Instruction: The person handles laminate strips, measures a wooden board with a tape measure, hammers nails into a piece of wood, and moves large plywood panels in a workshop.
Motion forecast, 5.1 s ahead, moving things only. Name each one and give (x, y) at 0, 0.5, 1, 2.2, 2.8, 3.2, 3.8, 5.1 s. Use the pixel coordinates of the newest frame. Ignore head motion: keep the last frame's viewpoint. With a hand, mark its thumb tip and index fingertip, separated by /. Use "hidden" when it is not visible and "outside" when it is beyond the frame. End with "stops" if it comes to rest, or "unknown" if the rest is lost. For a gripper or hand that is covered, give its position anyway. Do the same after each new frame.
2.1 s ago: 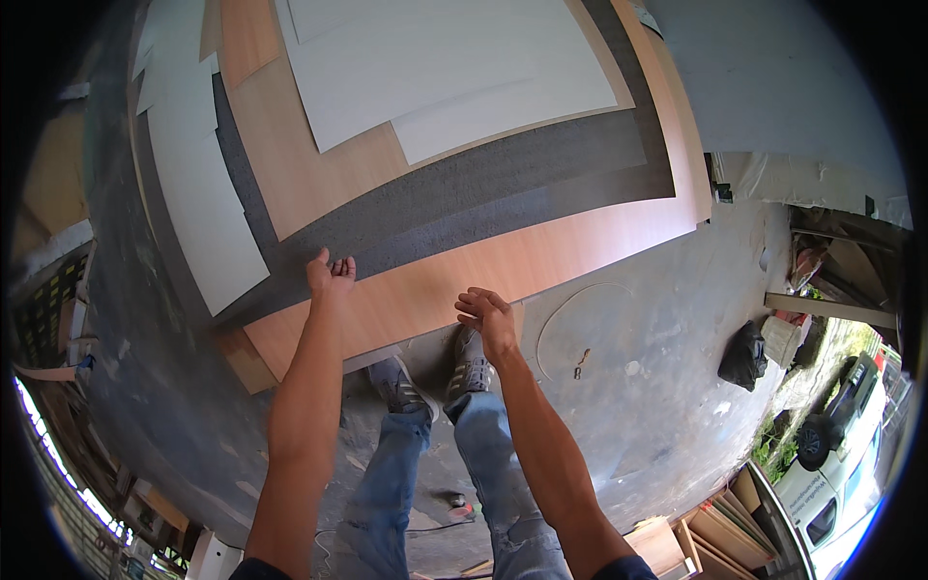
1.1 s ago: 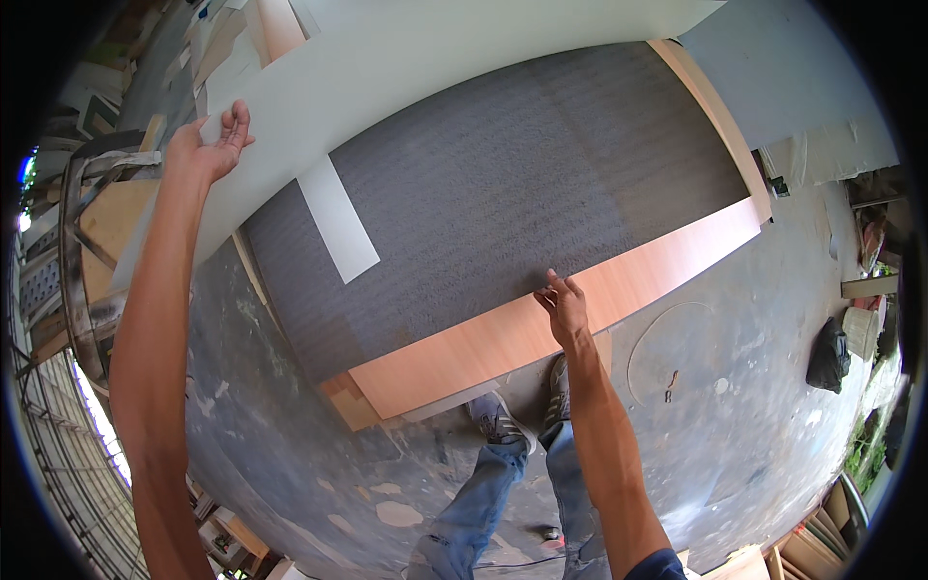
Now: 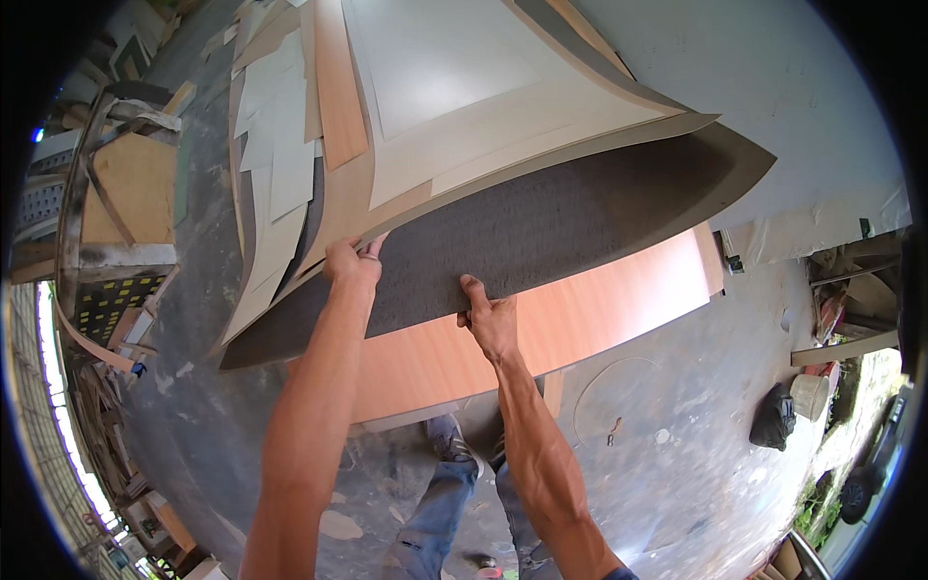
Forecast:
stack of grey, white and wood-grain laminate sheets: (413, 101) (380, 81) (452, 191) (485, 199) (500, 153) (494, 148) (483, 215) (474, 221)
dark grey wood-grain laminate sheet: (500, 244) (483, 241) (520, 316) (526, 321) (542, 312) (559, 302) (559, 321) (559, 321)
large orange wood-grain laminate sheet: (529, 331) (529, 331) (529, 331) (565, 361) (648, 330) (658, 378) (550, 364) (564, 351)
left hand: (354, 235)/(354, 225) (323, 225)/(332, 217) (410, 318)/(410, 310) (419, 328)/(418, 331) (387, 303)/(384, 283) (395, 291)/(403, 299) (422, 317)/(427, 327) (443, 326)/(436, 359)
right hand: (469, 273)/(466, 285) (457, 298)/(457, 311) (479, 319)/(477, 326) (532, 370)/(546, 370) (475, 309)/(473, 318) (500, 345)/(504, 347) (508, 373)/(529, 368) (519, 362)/(517, 363)

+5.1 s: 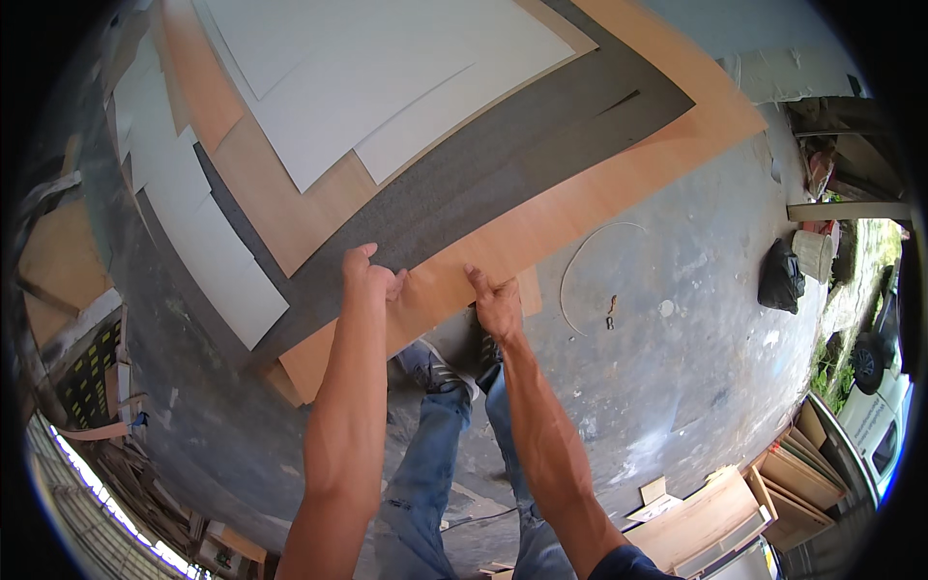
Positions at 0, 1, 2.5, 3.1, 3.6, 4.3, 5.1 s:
stack of grey, white and wood-grain laminate sheets: (334, 109) (330, 93) (350, 155) stops
large orange wood-grain laminate sheet: (508, 246) (526, 241) (483, 263) (463, 277) (454, 330) (511, 380) (436, 403)
left hand: (374, 248)/(383, 288) (336, 255)/(350, 248) (379, 330)/(384, 327) (361, 352)/(356, 348) (357, 398)/(355, 391) (431, 428)/(431, 423) (444, 411)/(454, 407)
right hand: (472, 265)/(472, 267) (463, 294)/(465, 296) (541, 241)/(537, 243) (568, 223)/(567, 237) (590, 266)/(602, 270) (613, 326)/(610, 331) (514, 302)/(523, 298)

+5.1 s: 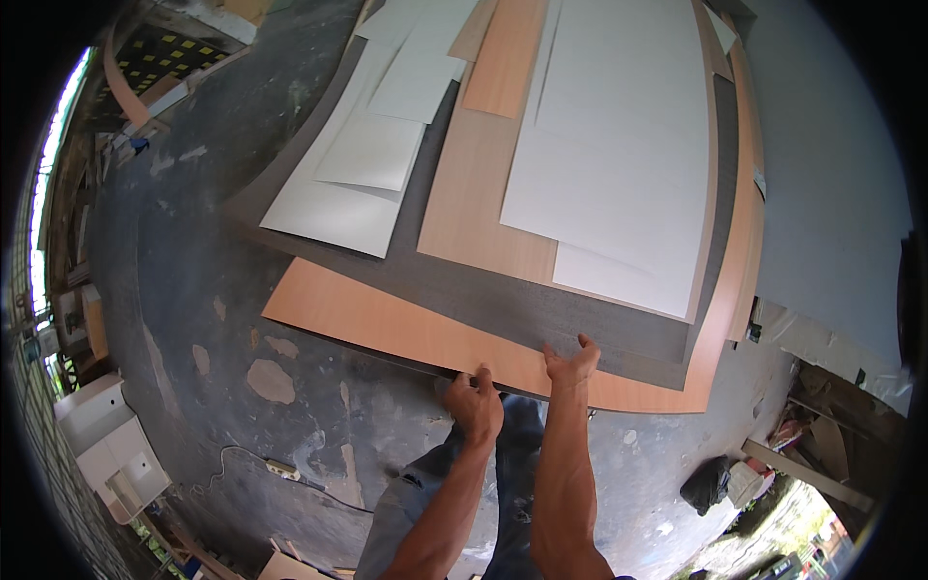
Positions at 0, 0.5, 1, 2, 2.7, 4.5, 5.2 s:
stack of grey, white and wood-grain laminate sheets: (536, 145) (536, 145) (536, 145) (554, 207) outside stops
dark grey wood-grain laminate sheet: (500, 322) (500, 322) (500, 322) (529, 315) (574, 229) stops
large orange wood-grain laminate sheet: (478, 355) (487, 359) (506, 367) (506, 367) (506, 367) hidden outside
left hand: (484, 365)/(483, 372) (453, 371)/(454, 367) (448, 325)/(450, 330) (465, 284)/(463, 280) (460, 286)/(444, 299) unknown
right hand: (581, 335)/(574, 342) (565, 356)/(539, 355) (557, 347)/(542, 346) (594, 318)/(584, 311) (618, 347)/(619, 353) unknown

